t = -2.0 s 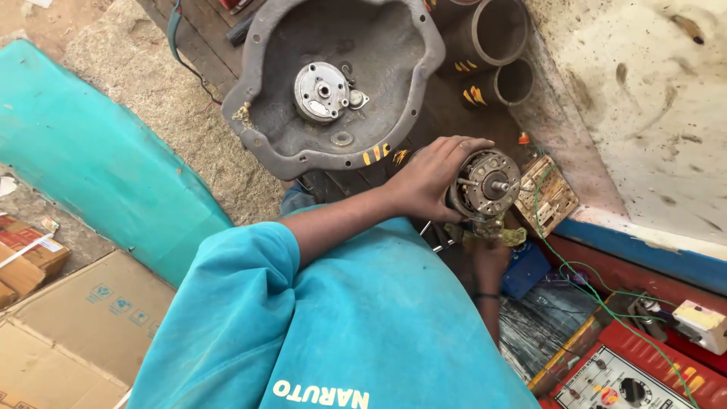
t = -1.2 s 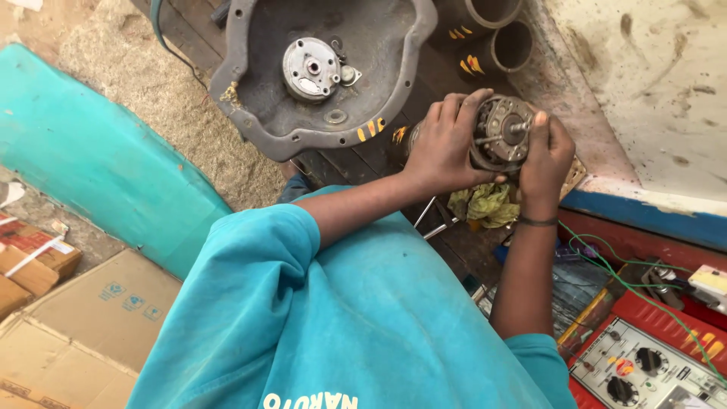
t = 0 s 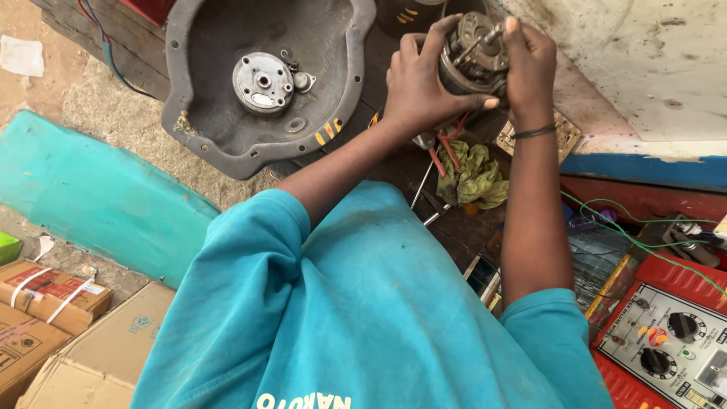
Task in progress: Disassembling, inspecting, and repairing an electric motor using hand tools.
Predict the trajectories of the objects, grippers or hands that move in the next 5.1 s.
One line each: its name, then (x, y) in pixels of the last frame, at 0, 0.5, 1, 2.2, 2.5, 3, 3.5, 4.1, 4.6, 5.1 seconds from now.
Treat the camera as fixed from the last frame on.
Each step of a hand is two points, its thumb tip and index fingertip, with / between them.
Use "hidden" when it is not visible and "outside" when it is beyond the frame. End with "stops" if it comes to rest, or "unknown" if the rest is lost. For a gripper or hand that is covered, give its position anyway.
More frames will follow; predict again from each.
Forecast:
starter motor: (474, 57) (455, 111) (415, 122) stops
wooden tool drawer: hidden hidden hidden hidden hidden (252, 161) (231, 185) (227, 191) (228, 211) (243, 196)
left hand: (489, 105)/(454, 13) (465, 158)/(437, 66) (352, 170)/(341, 154) (239, 154)/(261, 163) (242, 158)/(267, 166) (231, 175)/(241, 177) (209, 217)/(222, 221) (203, 224)/(219, 226) (172, 241)/(187, 244) (212, 202)/(214, 217)
right hand: (512, 20)/(496, 48) (495, 79)/(479, 76) (554, 119)/(525, 93) (357, 275)/(357, 269) (354, 253)/(356, 250) (327, 280)/(332, 278) (250, 224)/(256, 219) (254, 204)/(255, 190) (256, 207)/(257, 197) (300, 218)/(304, 213)

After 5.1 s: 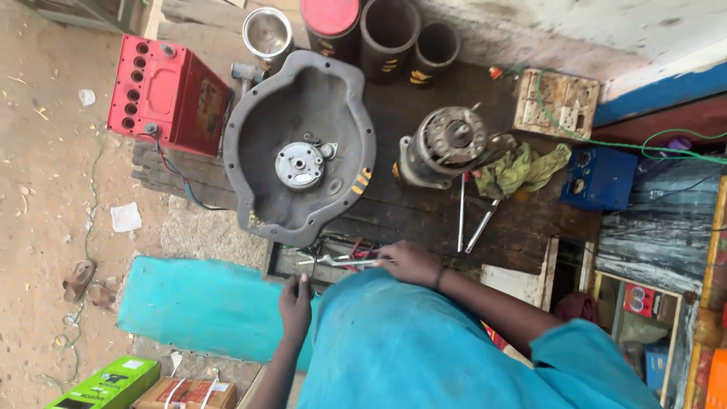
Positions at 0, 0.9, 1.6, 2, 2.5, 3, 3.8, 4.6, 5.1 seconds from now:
starter motor: (443, 148) (452, 161) (461, 160) (465, 158) (485, 149) (454, 140) (456, 145) (449, 149) (435, 157)
silver offset ring spanner: (350, 262) (600, 205) (528, 212) (544, 197) (546, 199) (535, 190) (556, 179) (566, 182) (537, 222)
left hand: (302, 276)/(307, 288) (502, 122)/(491, 114) (511, 138)/(494, 130) (510, 134)/(494, 129) (514, 155)/(490, 97) (475, 169)/(436, 104) (478, 170)/(439, 108) (465, 179)/(442, 105) (427, 199)/(400, 179)
right hand: (377, 265)/(379, 259) (549, 180)/(549, 168) (503, 192)/(515, 167) (548, 198)/(526, 193) (550, 195)/(526, 192) (582, 206)/(525, 190) (605, 169)/(559, 188) (554, 148)/(511, 147) (532, 184)/(505, 179)

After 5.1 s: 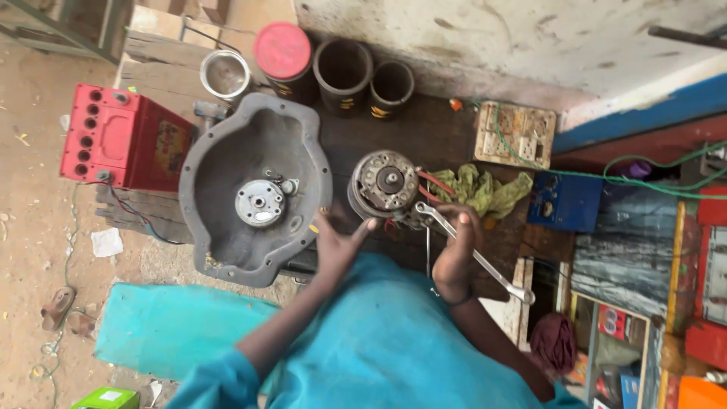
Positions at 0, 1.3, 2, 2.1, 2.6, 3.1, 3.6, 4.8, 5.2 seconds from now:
silver offset ring spanner: (474, 253) (433, 286) (402, 281) (408, 282) (412, 238) (430, 228) (441, 238) (414, 226) (414, 226)
left hand: (378, 231)/(354, 211) (355, 214)/(388, 201) (355, 209)/(394, 197) (356, 207)/(394, 198) (347, 202)/(370, 202) (342, 241)/(327, 223) (375, 230)/(361, 235) (381, 237)/(370, 238) (386, 243)/(372, 242)
right hand: (465, 218)/(443, 212) (434, 285)/(418, 271) (400, 278)/(396, 283) (405, 277)/(398, 284) (421, 242)/(422, 254) (427, 241)/(421, 240) (432, 247)/(427, 246) (426, 228)/(429, 221) (417, 236)/(420, 214)

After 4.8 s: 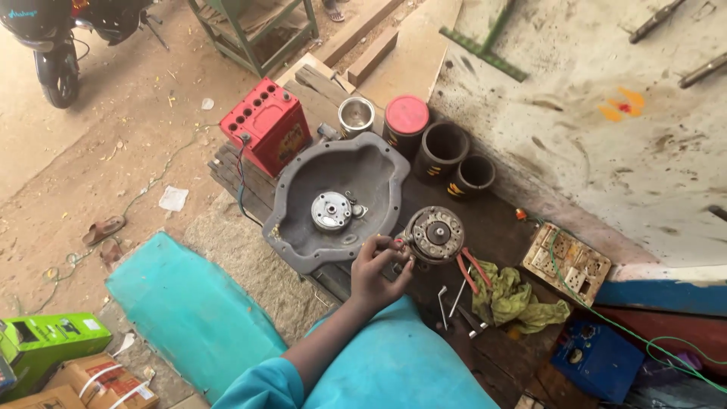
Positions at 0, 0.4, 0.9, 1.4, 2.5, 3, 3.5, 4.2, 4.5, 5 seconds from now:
starter motor: (432, 236) (432, 236) (432, 236) (432, 236) (432, 236) (422, 235) stops
small metal nut: (407, 257) (407, 261) (397, 257) (392, 262) (403, 262) stops
right hand: (439, 323)/(444, 318) (429, 318)/(441, 301) (435, 319)/(444, 306) (436, 318)/(443, 309) (433, 267)/(460, 235) (417, 260)/(436, 228) stops

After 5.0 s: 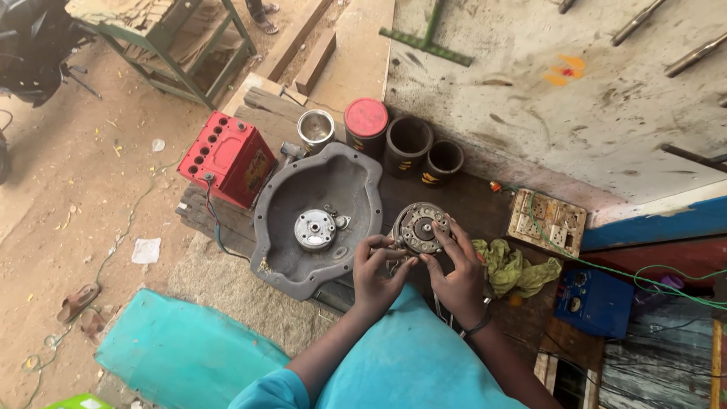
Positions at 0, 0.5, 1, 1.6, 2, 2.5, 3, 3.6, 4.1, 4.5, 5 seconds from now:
starter motor: (420, 231) (418, 237) (422, 240) (427, 242) (422, 242) (419, 235) (413, 238) (405, 235) (418, 224) (426, 228) (427, 216)
small metal nut: (410, 257) (306, 236) (301, 240) (293, 244) stops
left hand: (412, 263)/(402, 253) (315, 238)/(304, 233) (397, 260)/(392, 260) (396, 252)/(396, 261) (395, 258)/(389, 232) (415, 275)/(388, 223) (416, 275)/(389, 224) (415, 267)/(387, 223) (419, 270)/(393, 231) (406, 241)/(399, 216) (400, 234)/(395, 214)
right hand: (424, 255)/(434, 222) (422, 259)/(432, 226) (413, 274)/(416, 266) (407, 278)/(407, 268) (428, 269)/(464, 221) (421, 253)/(429, 213) (458, 245)/(444, 223) (403, 268)/(420, 241) (414, 275)/(423, 261) (435, 245)/(452, 207) (432, 220)/(438, 194)

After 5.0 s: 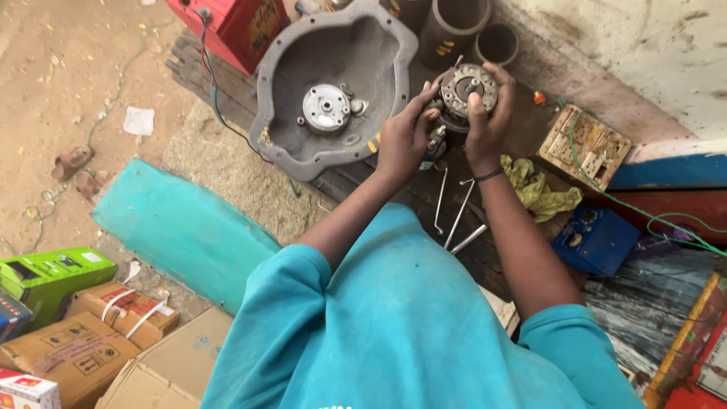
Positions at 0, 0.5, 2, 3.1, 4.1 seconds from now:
starter motor: (461, 102) (451, 112) (452, 126) stops
wooden tool drawer: hidden hidden (324, 211) (311, 222) (302, 227)
left hand: (433, 112)/(432, 85) (362, 180)/(365, 177) (290, 246)/(297, 252) (274, 278)/(285, 276) (276, 281)/(285, 280)
right hand: (476, 97)/(488, 67) (503, 114)/(490, 82) (429, 292)/(431, 294) (386, 282)/(391, 282) (322, 293)/(328, 244)

